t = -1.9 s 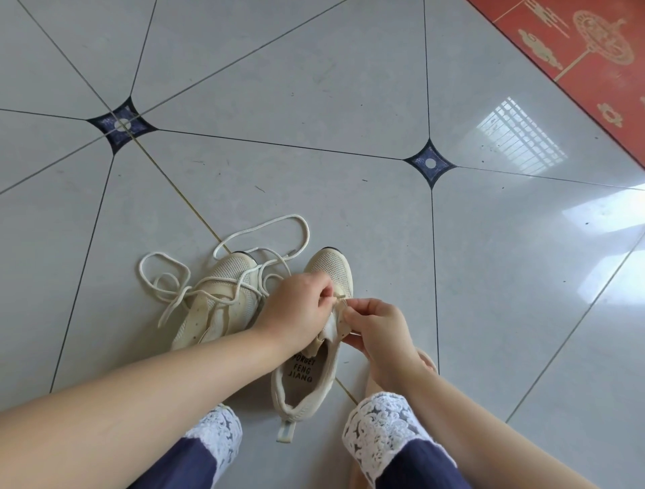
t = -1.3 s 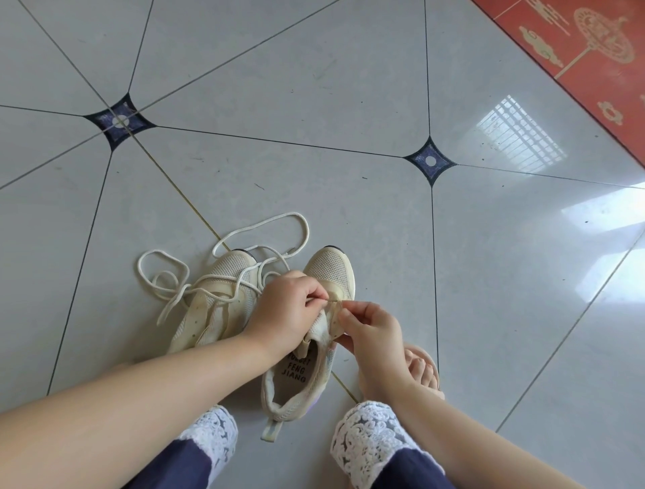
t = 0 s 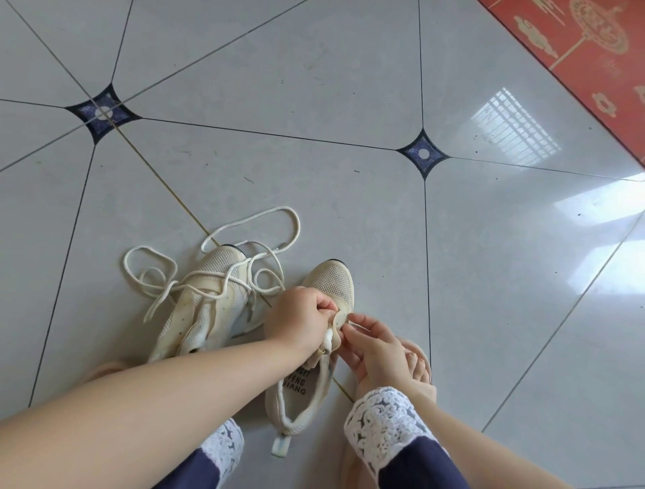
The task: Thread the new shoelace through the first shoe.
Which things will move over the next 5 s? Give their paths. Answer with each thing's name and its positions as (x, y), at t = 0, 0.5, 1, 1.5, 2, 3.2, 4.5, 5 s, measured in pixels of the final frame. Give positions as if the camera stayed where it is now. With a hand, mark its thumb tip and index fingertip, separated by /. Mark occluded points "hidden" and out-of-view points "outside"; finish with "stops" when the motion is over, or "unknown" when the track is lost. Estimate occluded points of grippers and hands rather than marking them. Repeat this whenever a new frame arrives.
cream mesh sneaker: (313, 350) (315, 350) (317, 353) (317, 350) (318, 343) (330, 319) (307, 318) (299, 321)
left hand: (329, 307)/(337, 316) (340, 304)/(342, 309) (340, 309)/(342, 309) (339, 306)/(342, 295) (349, 317)/(354, 295) (344, 339)/(341, 285) (324, 271)/(321, 270) (303, 272)/(302, 278)
right hand: (340, 329)/(344, 319) (342, 330)/(342, 321) (339, 325)/(337, 319) (351, 317)/(356, 316) (370, 300)/(369, 298) (333, 274)/(334, 276) (332, 281)/(332, 281) (328, 287)/(334, 277)

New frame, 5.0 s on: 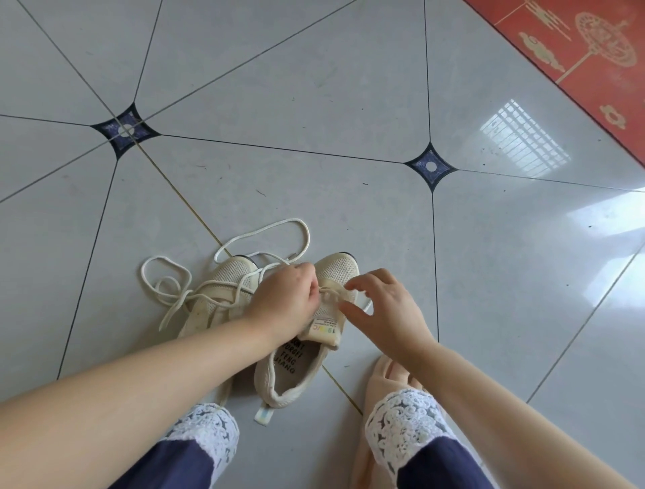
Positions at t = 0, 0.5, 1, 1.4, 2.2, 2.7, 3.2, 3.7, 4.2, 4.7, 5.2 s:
cream mesh sneaker: (308, 331) (305, 329) (305, 337) (311, 338) (319, 329) (315, 343) (310, 345) (312, 343) (318, 345) stops
white shoelace: (288, 257) (298, 264) (293, 260) (324, 294) (334, 287) (337, 297) (327, 302) (339, 295) (336, 298) (331, 302) (325, 297)
left hand: (313, 282)/(312, 288) (306, 278)/(304, 284) (320, 286)/(314, 291) (317, 288)/(315, 293) (321, 282)/(319, 287) (324, 294)/(319, 298) (320, 299)/(314, 301) (319, 293)/(315, 301) (373, 391)/(368, 329) (344, 356)/(353, 318) (335, 376)/(334, 341)
right hand: (337, 297)/(343, 287) (372, 294)/(361, 298) (325, 287)/(334, 296) (391, 284)/(386, 285) (403, 277)/(401, 278) (376, 299)/(373, 297) (335, 314)/(338, 308) (400, 270)/(397, 270) (351, 320)/(350, 310) (410, 315)/(403, 312) (375, 300)/(375, 298)

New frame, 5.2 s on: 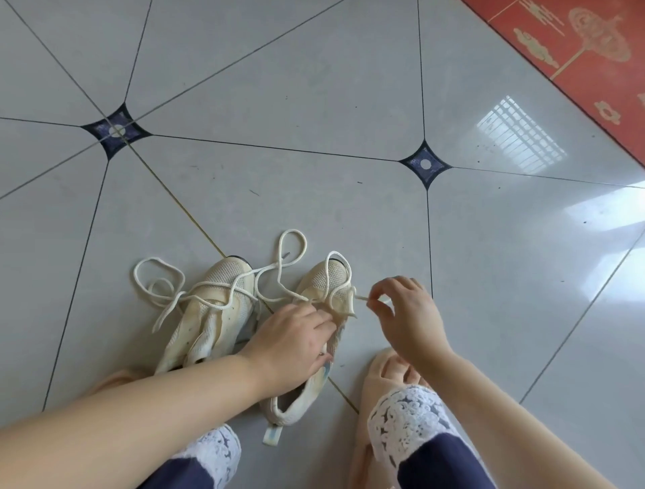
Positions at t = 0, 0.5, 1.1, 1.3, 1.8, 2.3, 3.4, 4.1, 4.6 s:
white shoelace: (319, 297) (316, 299) (329, 309) (332, 308) (329, 268) (370, 200) (351, 149) (327, 259) (326, 271)
left hand: (329, 377)/(329, 342) (320, 363)/(327, 344) (296, 265)/(280, 261) (309, 281)/(307, 279) (355, 128)/(366, 148) outside outside (327, 321)/(315, 327) (341, 374)/(331, 326)
right hand: (370, 300)/(369, 298) (358, 299)/(364, 301) (397, 253)/(401, 255) (393, 248)/(398, 251) (386, 195)/(384, 209) outside outside (354, 300)/(353, 311) (337, 309)/(347, 318)

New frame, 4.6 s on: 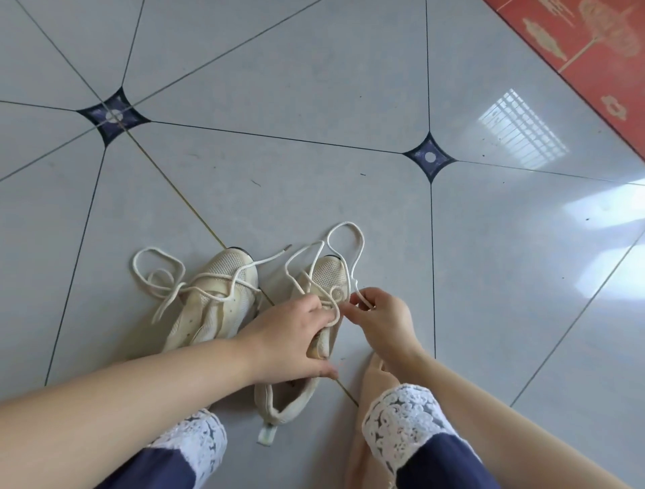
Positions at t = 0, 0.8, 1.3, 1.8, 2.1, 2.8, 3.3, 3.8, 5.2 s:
white shoelace: (329, 263) (339, 204) (376, 82) outside outside outside (355, 108) (311, 263) (335, 221)
left hand: (344, 366)/(333, 318) (364, 104)/(377, 123) outside unknown
right hand: (340, 302)/(349, 310) (430, 86)/(412, 108) outside unknown

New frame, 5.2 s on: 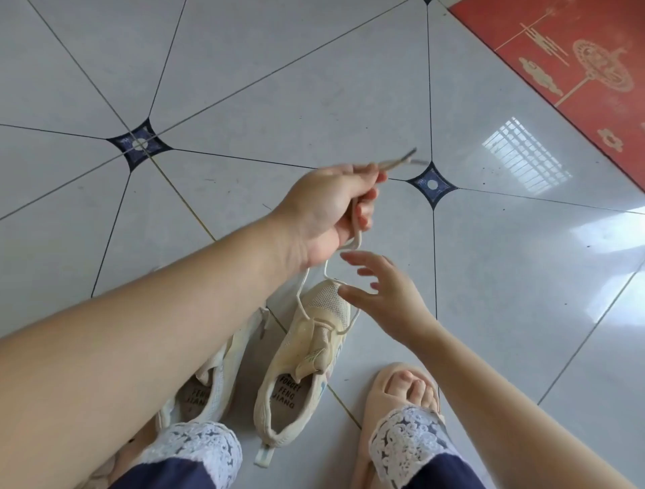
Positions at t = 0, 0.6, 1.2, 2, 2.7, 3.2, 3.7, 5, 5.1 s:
white shoelace: (343, 247) (354, 223) (332, 265) (338, 286) (339, 271) (321, 270) stops
left hand: (375, 173)/(384, 182) (350, 131)/(356, 129) (316, 238)/(299, 218) (272, 297)/(272, 295) (333, 230)/(340, 253) (335, 357)/(342, 349) (330, 360)/(333, 349) (337, 332)/(336, 339) (338, 332)/(335, 339)
right hand: (336, 288)/(340, 255) (342, 276)/(340, 277) (374, 312)/(371, 313) (504, 231)/(489, 217) (332, 332)/(344, 346) (334, 341)/(334, 355) (337, 354)/(337, 359) (342, 360)/(336, 356) (342, 360)/(336, 356)

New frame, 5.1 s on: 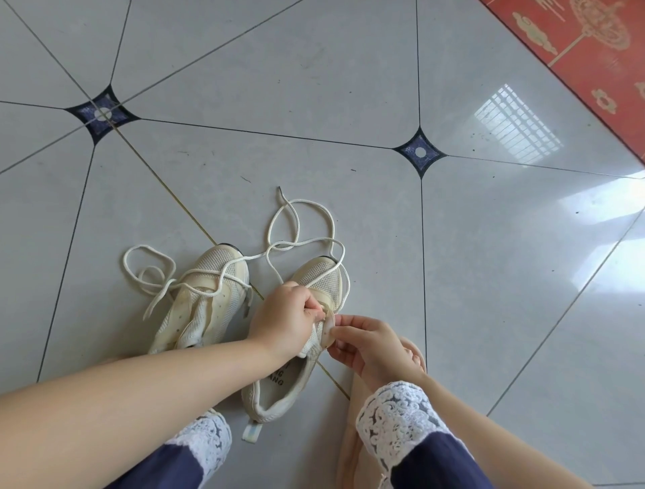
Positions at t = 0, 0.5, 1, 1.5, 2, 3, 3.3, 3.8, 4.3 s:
cream mesh sneaker: (297, 343) (299, 345) (301, 346) (299, 345) (303, 341) (298, 334) (298, 333) (299, 334) (305, 322)
white shoelace: (306, 244) (307, 244) (308, 244) (307, 244) (307, 244) (313, 251) (312, 249) (339, 279) (347, 273)
left hand: (322, 307)/(319, 314) (321, 307)/(316, 316) (328, 315)/(323, 323) (340, 329)/(337, 304) (334, 337)/(335, 318) (317, 334)/(319, 314) (320, 334)/(317, 312) (321, 328)/(325, 309) (321, 309)/(322, 275)
right hand: (327, 335)/(320, 331) (327, 335)/(320, 329) (329, 334)/(329, 327) (324, 330)/(331, 330) (359, 314)/(360, 312) (375, 285)/(371, 285) (318, 305)/(327, 307) (435, 263)/(434, 266) (492, 232)/(491, 235)

